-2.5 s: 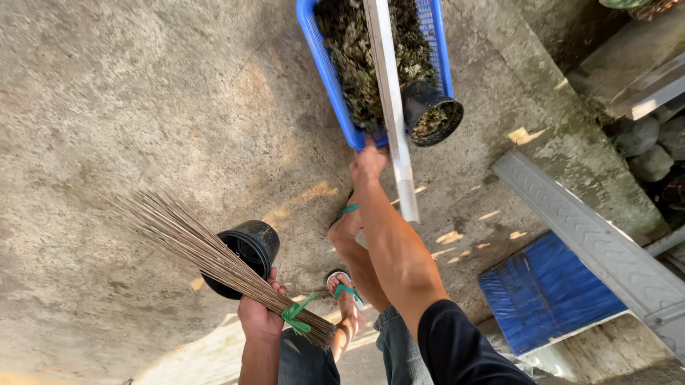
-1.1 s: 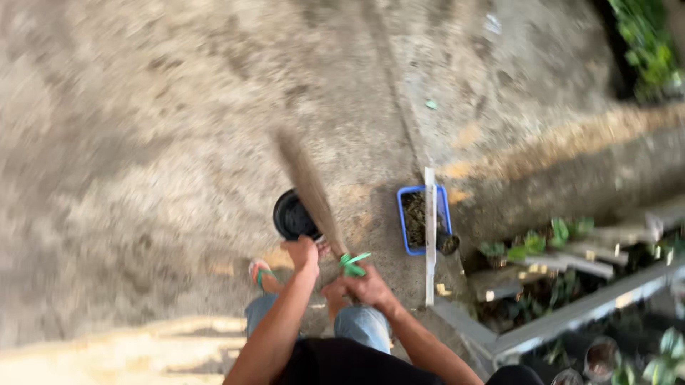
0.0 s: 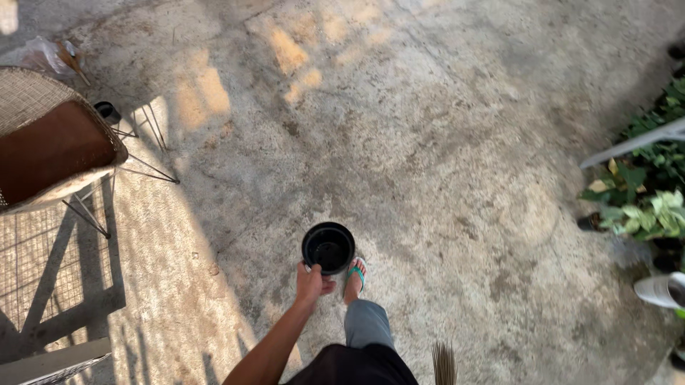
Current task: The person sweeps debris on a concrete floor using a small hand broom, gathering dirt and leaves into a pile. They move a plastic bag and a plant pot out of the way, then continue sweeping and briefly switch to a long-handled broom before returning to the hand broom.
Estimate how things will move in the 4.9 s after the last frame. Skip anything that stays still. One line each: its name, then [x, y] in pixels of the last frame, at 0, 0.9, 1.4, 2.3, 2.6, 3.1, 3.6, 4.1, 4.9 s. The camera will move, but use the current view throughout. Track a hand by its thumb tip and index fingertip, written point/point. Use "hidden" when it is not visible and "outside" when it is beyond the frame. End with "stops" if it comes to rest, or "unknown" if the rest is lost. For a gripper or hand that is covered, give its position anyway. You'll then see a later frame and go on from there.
stick hand broom with green tie: hidden [368, 75] outside outside outside outside outside outside outside
black plastic plant pot: [327, 247] [227, 25] outside outside outside stops
left hand: [317, 264]/[309, 259] [225, 31]/[223, 38] outside outside outside outside outside outside outside

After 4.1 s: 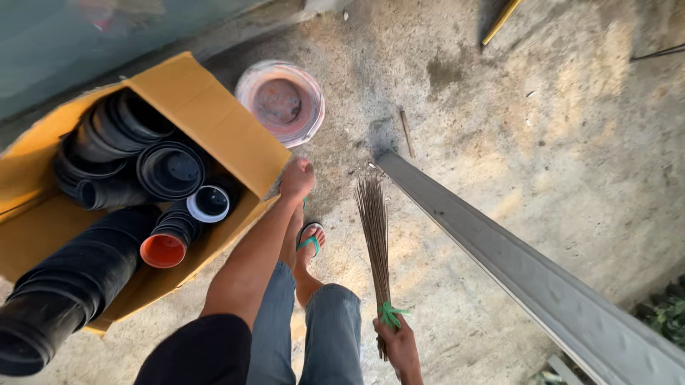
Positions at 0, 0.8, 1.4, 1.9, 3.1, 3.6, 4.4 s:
stick hand broom with green tie: [378, 262] [375, 267] [420, 313] outside [673, 234] [597, 194] [626, 201]
pink plastic bucket: [280, 103] [284, 99] [355, 210] [468, 374] [614, 209] [602, 188] [653, 192]
long-handled yellow and blue broom: [501, 21] [501, 21] [501, 21] [501, 21] [501, 21] [501, 21] [604, 0]
left hand: [310, 162]/[307, 161] [302, 132]/[304, 132] [339, 234]/[322, 218] [470, 365]/[457, 350] [595, 229]/[601, 234] [598, 230]/[596, 229] [642, 240]/[639, 239]
right hand: [376, 321]/[379, 317] [371, 327]/[379, 322] [417, 355]/[420, 348] outside outside outside outside

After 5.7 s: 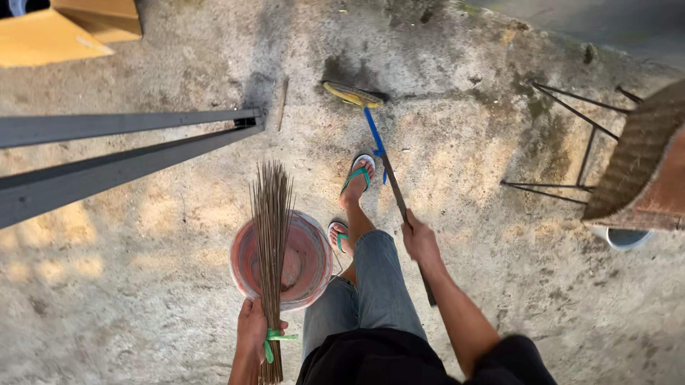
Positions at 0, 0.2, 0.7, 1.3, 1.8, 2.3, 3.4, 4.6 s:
stick hand broom with green tie: [271, 267] [265, 273] [263, 257] [268, 256] [268, 264] [262, 280] [250, 291] [276, 258]
pink plastic bucket: [283, 260] [275, 262] [273, 244] [275, 248] [275, 254] [272, 271] [261, 283] [285, 256]
long-handled yellow and blue broom: [385, 166] [372, 102] [339, 109] [356, 118] [373, 105] [344, 111] [386, 195] [423, 224]
left hand: [261, 297]/[268, 301] [256, 300]/[265, 304] [258, 283]/[269, 287] [265, 282]/[273, 286] [264, 291]/[273, 294] [257, 307]/[267, 312] [246, 319]/[255, 323] [267, 290]/[273, 294]
right hand: [403, 217]/[407, 200] [386, 161]/[392, 142] [369, 170]/[372, 149] [379, 155]/[379, 134] [392, 156]/[396, 139] [368, 167]/[370, 146] [404, 248]/[407, 235] [436, 279]/[437, 273]

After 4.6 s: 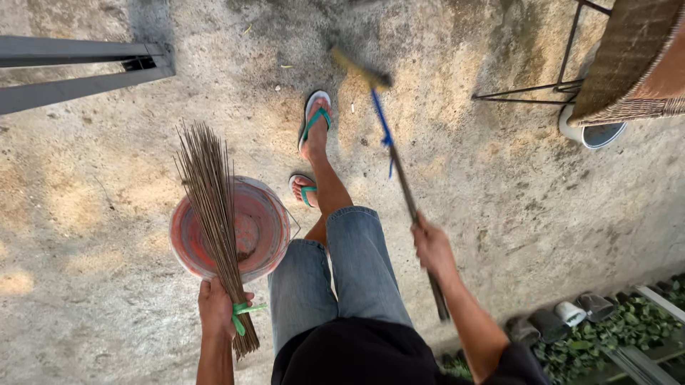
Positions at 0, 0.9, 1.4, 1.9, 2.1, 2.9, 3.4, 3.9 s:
stick hand broom with green tie: [219, 235] [266, 200] [247, 216] [226, 184] [220, 161] [195, 39] outside outside
pink plastic bucket: [230, 230] [281, 196] [262, 210] [237, 176] [231, 151] [205, 22] outside outside
long-handled yellow and blue broom: [394, 158] [451, 185] [399, 162] [362, 115] outside outside outside outside
left hand: [216, 276]/[226, 278] [263, 241]/[273, 244] [249, 252]/[259, 251] [228, 225]/[240, 223] [224, 200]/[237, 199] [222, 85]/[232, 82] [180, 6]/[186, 1] outside
right hand: [418, 221]/[417, 215] [441, 249]/[438, 244] [412, 230]/[415, 215] [398, 185]/[398, 166] [390, 63]/[393, 47] outside outside outside

